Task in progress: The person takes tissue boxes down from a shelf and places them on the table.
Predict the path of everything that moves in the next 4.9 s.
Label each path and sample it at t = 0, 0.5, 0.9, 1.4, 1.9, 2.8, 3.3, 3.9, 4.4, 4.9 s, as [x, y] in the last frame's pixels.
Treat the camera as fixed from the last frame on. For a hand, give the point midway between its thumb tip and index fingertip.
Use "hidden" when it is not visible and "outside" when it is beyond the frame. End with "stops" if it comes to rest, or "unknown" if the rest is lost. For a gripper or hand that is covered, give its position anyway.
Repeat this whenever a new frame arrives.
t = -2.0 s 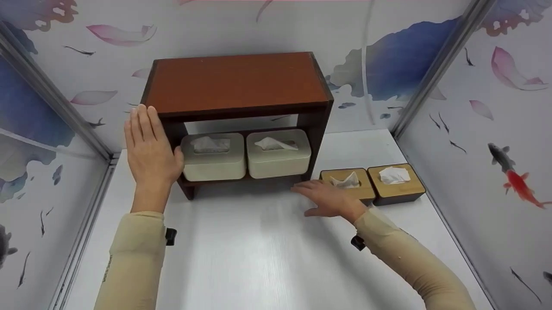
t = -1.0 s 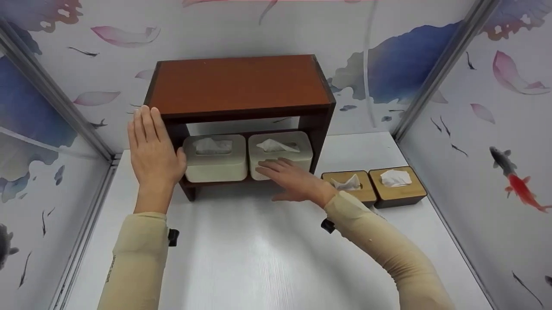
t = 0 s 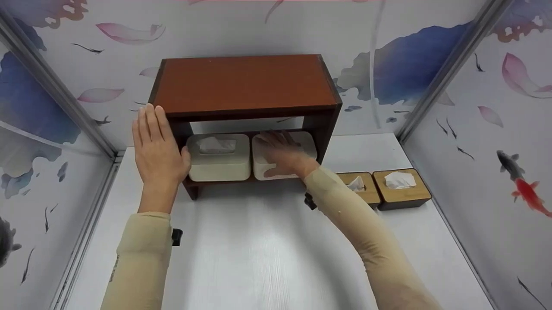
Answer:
cream tissue box: [284, 154] [284, 154] [284, 154] [284, 154] [285, 154] [285, 159] [285, 167] [286, 178] [289, 194] [294, 206]

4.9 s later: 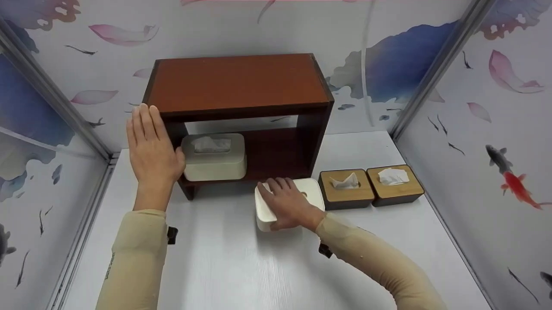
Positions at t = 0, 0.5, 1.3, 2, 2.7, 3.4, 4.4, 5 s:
cream tissue box: [289, 203] [299, 214] [318, 225] [343, 224] [382, 218] [407, 214] stops
right hand: [268, 207] [278, 216] [297, 227] [324, 226] [362, 220] [388, 216] [394, 212] [380, 211]

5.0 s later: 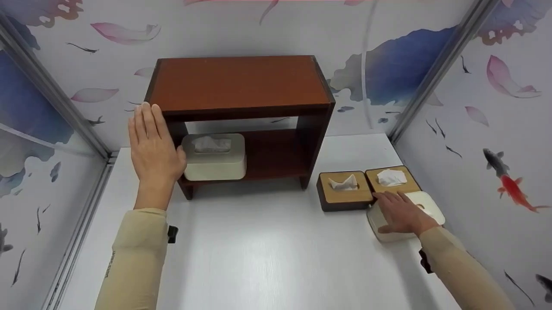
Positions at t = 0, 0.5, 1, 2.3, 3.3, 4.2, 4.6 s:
right hand: [379, 213] [354, 209] [331, 211] [261, 199] [229, 161] [220, 154] [220, 155]

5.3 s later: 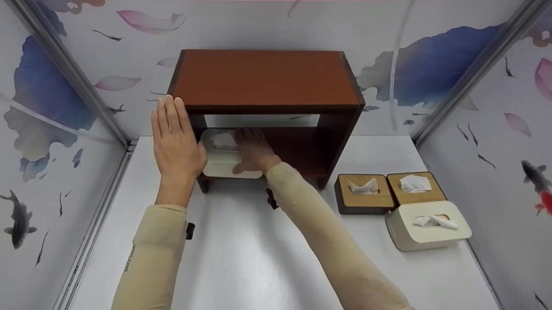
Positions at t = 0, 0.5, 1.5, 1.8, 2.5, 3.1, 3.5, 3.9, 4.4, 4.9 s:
cream tissue box: [231, 152] [234, 153] [249, 161] [255, 167] [272, 185] [287, 199] [296, 208] [307, 217] [324, 226] [340, 228]
right hand: [236, 152] [240, 153] [261, 160] [266, 166] [282, 184] [295, 199] [304, 208] [314, 216] [330, 225] [345, 227]

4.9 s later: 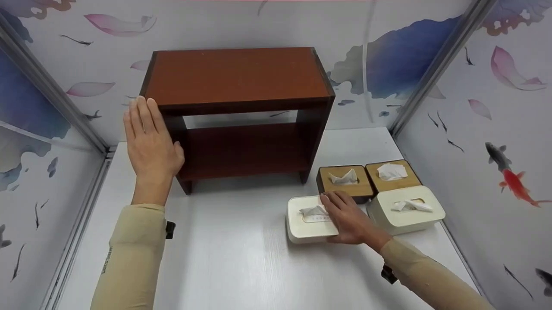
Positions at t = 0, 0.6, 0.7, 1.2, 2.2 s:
cream tissue box: [322, 218] [337, 217] [339, 217] [346, 215] hidden
right hand: [327, 217] [342, 217] [343, 217] [349, 215] unknown

